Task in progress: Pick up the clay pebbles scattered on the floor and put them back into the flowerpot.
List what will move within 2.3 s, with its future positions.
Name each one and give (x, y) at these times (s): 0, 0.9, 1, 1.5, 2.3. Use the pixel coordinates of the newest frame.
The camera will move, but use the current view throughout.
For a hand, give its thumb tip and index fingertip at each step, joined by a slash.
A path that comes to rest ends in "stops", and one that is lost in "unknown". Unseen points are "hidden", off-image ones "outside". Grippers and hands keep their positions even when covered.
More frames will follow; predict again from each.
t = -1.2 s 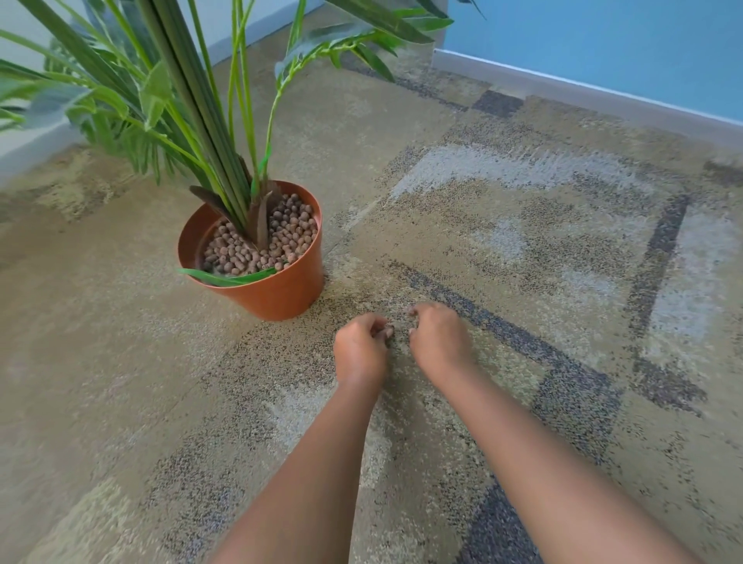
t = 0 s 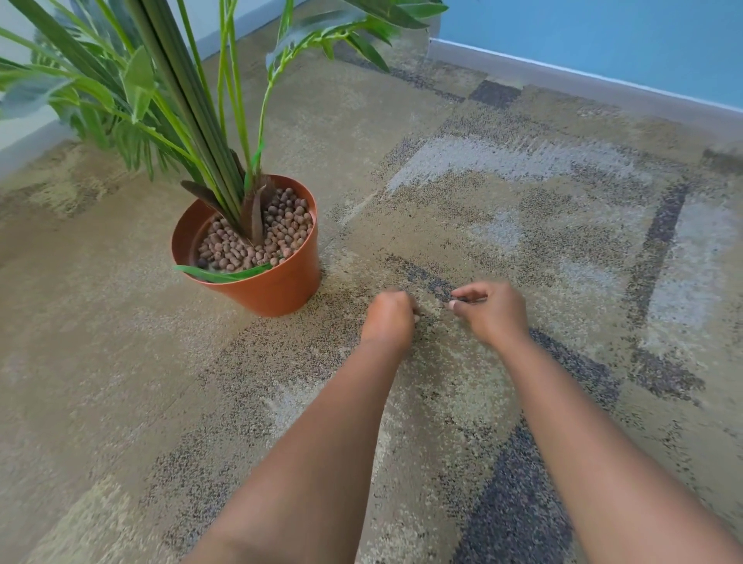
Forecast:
left hand: (409, 318)/(411, 313) (252, 250)/(244, 235) (251, 248)/(242, 232) (217, 222)/(212, 221) (236, 247)/(236, 243)
right hand: (452, 305)/(453, 296) (494, 321)/(493, 311) (498, 314)/(498, 305) (300, 186)/(302, 170) (259, 276)/(252, 272)

